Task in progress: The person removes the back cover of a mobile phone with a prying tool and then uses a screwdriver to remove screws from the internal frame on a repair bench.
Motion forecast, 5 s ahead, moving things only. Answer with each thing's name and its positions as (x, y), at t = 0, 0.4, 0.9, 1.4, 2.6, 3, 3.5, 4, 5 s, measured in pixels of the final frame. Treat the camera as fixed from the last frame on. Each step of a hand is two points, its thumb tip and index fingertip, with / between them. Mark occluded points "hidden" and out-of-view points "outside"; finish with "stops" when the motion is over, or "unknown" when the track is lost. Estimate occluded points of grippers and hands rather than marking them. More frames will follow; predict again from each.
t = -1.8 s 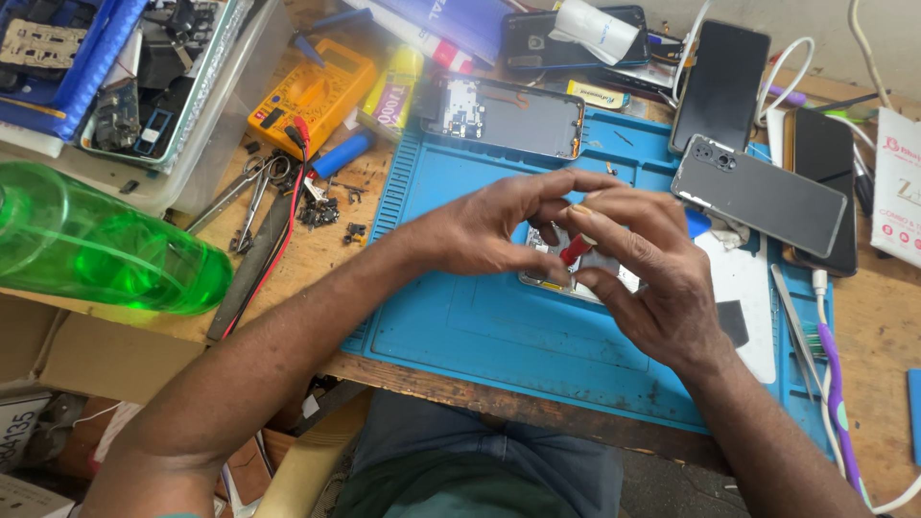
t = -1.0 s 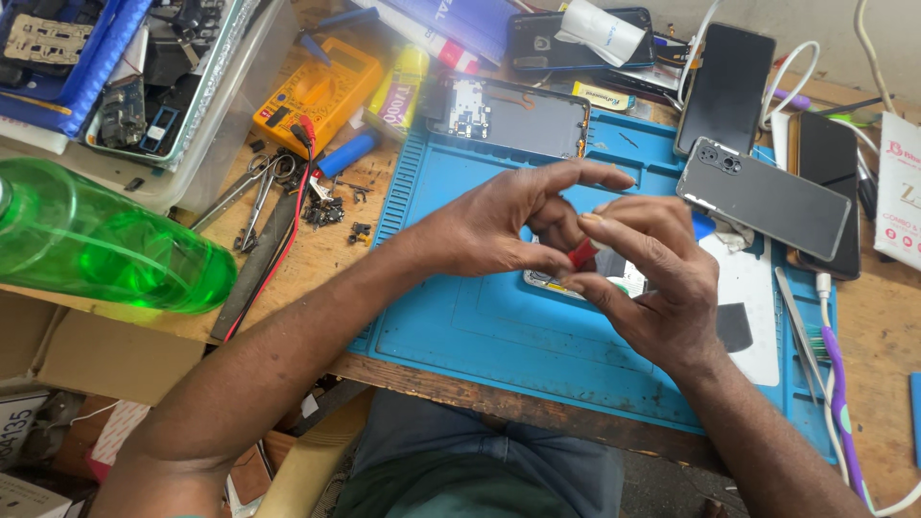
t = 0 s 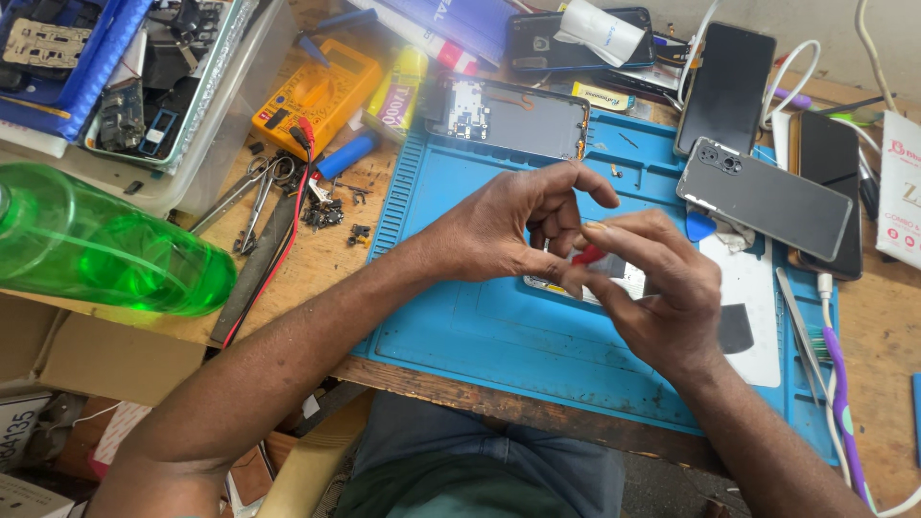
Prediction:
red precision screwdriver with white cap: (587, 255) (586, 265) (610, 240) (671, 200) (561, 257) (559, 255) (564, 243) (564, 248) (571, 256)
left hand: (574, 278)/(610, 201) (556, 269)/(586, 229) (539, 269)/(548, 259) (550, 203)/(550, 201) (520, 294)/(553, 215) (552, 271)/(603, 195) (554, 286)/(620, 181) (561, 295)/(608, 191) (530, 235)/(542, 210)
right hand: (572, 290)/(590, 230) (573, 285)/(585, 218) (598, 258)/(646, 172) (647, 211)/(759, 146) (554, 286)/(557, 221) (554, 284)/(560, 235) (560, 266)/(564, 209) (553, 272)/(568, 213) (553, 279)/(577, 203)

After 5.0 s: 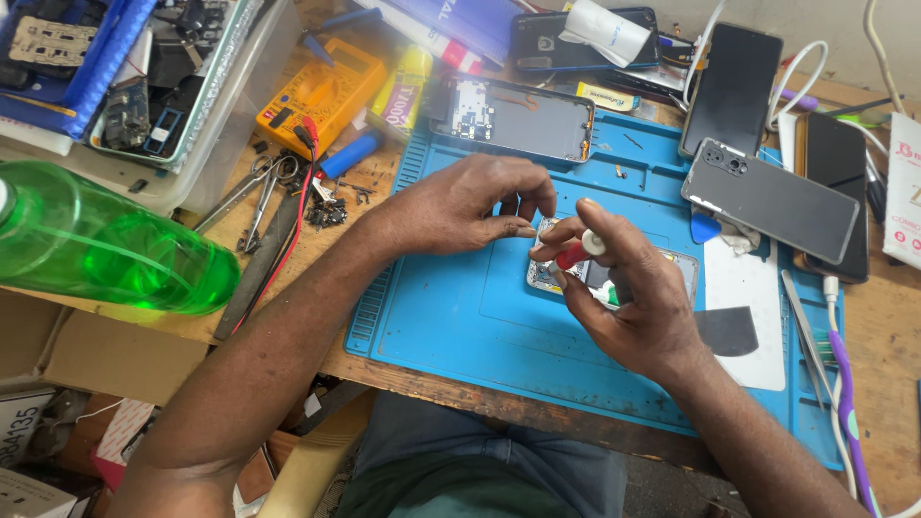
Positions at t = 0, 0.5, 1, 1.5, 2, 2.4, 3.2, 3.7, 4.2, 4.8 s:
red precision screwdriver with white cap: (571, 256) (622, 222) (656, 194) (577, 240) (565, 249) (567, 241) (569, 236) (572, 241) (571, 246) (608, 228)
left hand: (531, 235)/(543, 210) (542, 274)/(542, 251) (535, 186)/(562, 172) (523, 294)/(544, 214) (522, 292)/(546, 217) (549, 256)/(603, 187) (559, 277)/(596, 188) (547, 263)/(605, 166) (545, 286)/(606, 176) (532, 251)/(538, 238)
right hand: (554, 280)/(576, 203) (601, 238)/(686, 155) (630, 204)/(737, 140) (561, 261)/(599, 192) (543, 273)/(563, 214) (562, 261)/(573, 204) (561, 259)/(577, 198) (563, 266)/(580, 204) (564, 276)/(578, 205) (598, 241)/(653, 160)

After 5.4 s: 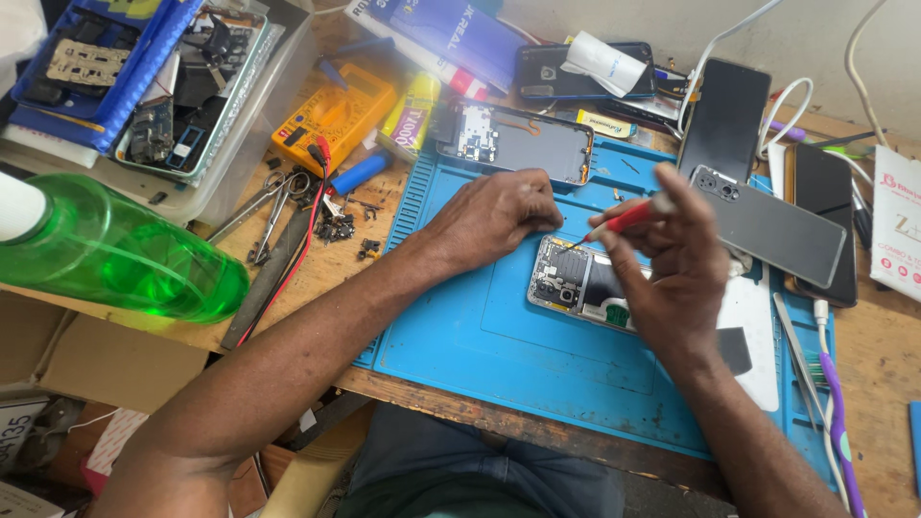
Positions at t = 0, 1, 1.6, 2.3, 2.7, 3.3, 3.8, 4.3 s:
red precision screwdriver with white cap: (622, 222) (732, 211) (666, 235) (656, 241) (658, 253) (658, 255) (646, 256) (648, 254)
left hand: (553, 229)/(555, 224) (478, 320)/(492, 225) (563, 330)/(605, 285) (560, 330)/(594, 282) (561, 330)/(596, 281) (559, 326)/(597, 282) (610, 274)/(663, 191) (643, 283)/(680, 208)
right hand: (612, 232)/(665, 172) (714, 217)/(788, 156) (651, 249)/(687, 187) (635, 262)/(674, 204) (637, 270)/(651, 213) (631, 277)/(661, 188) (634, 279)/(652, 214) (645, 272)/(659, 215)

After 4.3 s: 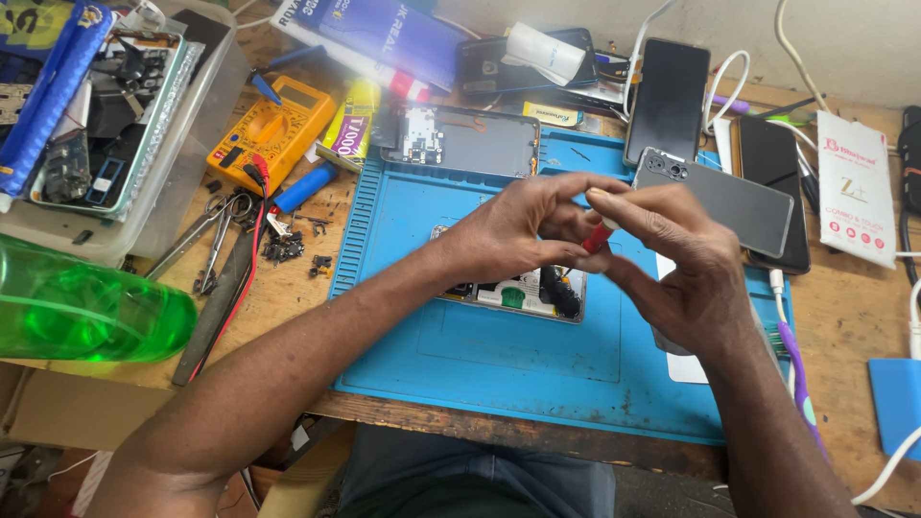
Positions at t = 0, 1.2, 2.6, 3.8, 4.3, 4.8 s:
red precision screwdriver with white cap: (596, 239) (588, 243) (625, 214) (596, 224) (599, 221) (604, 216)
left hand: (595, 268)/(624, 190) (594, 272)/(604, 207) (496, 205)/(502, 213) (592, 248)/(612, 181) (599, 254)/(602, 173) (604, 243)/(622, 174)
right hand: (594, 258)/(599, 200) (588, 269)/(588, 217) (623, 222)/(651, 157) (590, 244)/(605, 178) (598, 231)/(613, 169) (602, 225)/(605, 173)

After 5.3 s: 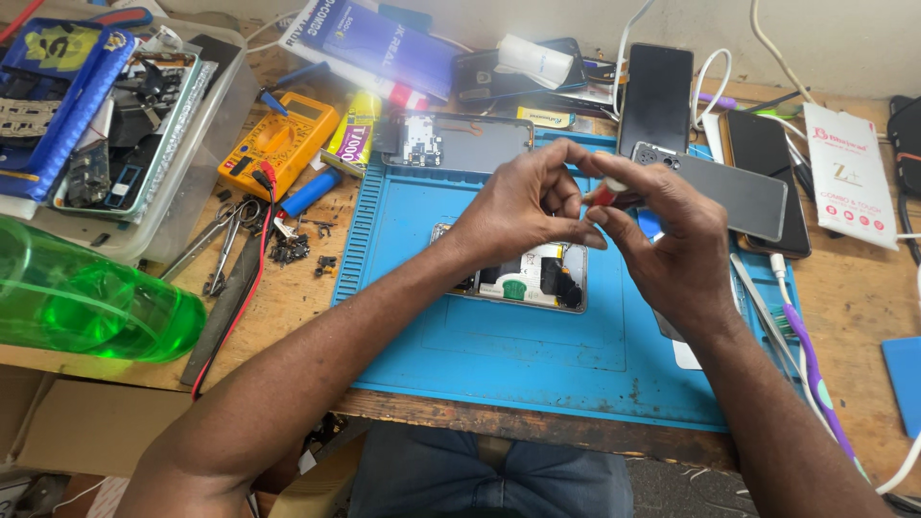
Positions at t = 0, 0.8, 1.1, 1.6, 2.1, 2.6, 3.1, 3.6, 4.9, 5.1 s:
red precision screwdriver with white cap: (600, 199) (599, 206) (605, 202) (634, 180) (612, 204) (610, 208) (604, 202) (608, 201) (611, 206) (624, 194)
left hand: (592, 243)/(588, 180) (553, 243)/(551, 233) (556, 246)/(553, 237) (557, 240)/(546, 234) (543, 314)/(557, 242) (534, 330)/(556, 250) (600, 240)/(601, 171) (608, 242)/(621, 171) (570, 227)/(590, 213) (573, 258)/(573, 235)
right hand: (588, 220)/(598, 156) (584, 236)/(595, 153) (595, 225)/(617, 133) (611, 201)/(668, 113) (596, 224)/(609, 148) (594, 237)/(597, 163) (602, 214)/(610, 150) (608, 211)/(610, 158) (599, 233)/(604, 152) (616, 219)/(633, 126)

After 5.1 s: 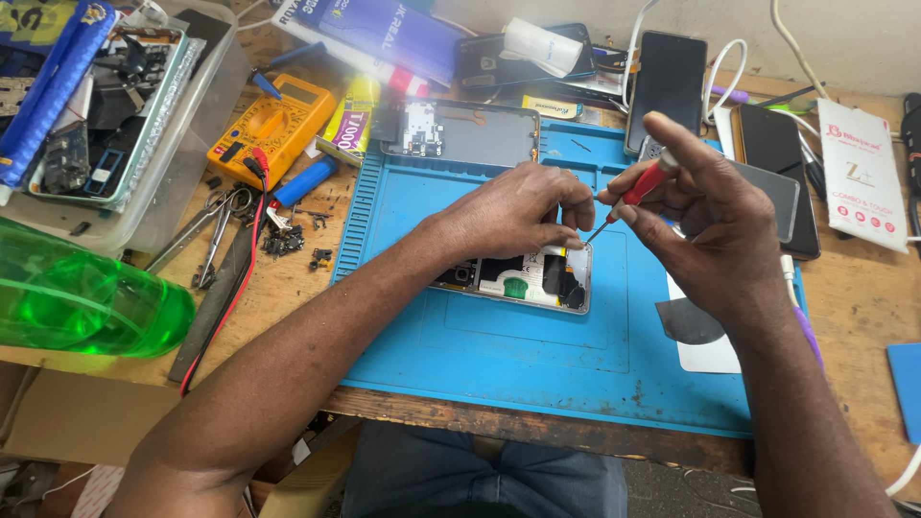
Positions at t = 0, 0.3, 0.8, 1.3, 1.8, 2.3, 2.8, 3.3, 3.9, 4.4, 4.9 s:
red precision screwdriver with white cap: (636, 191) (659, 179) (621, 214) (622, 211) (613, 219) (616, 217) (615, 212) (622, 211) (630, 207) (634, 209) (614, 219)
left hand: (578, 255)/(578, 232) (573, 232)/(564, 219) (528, 325)/(558, 238) (533, 315)/(551, 234) (604, 240)/(630, 188) (606, 268)/(619, 188) (615, 242)/(644, 166) (613, 253)/(624, 187) (574, 252)/(577, 242) (506, 206)/(510, 211) (529, 319)/(544, 236)
right hand: (626, 217)/(649, 119) (638, 193)/(692, 102) (604, 236)/(613, 164) (591, 238)/(618, 167) (611, 242)/(610, 168) (613, 234)/(612, 174) (617, 238)/(612, 176) (612, 240)/(613, 171) (627, 228)/(636, 137) (626, 224)/(640, 142) (597, 247)/(600, 176)

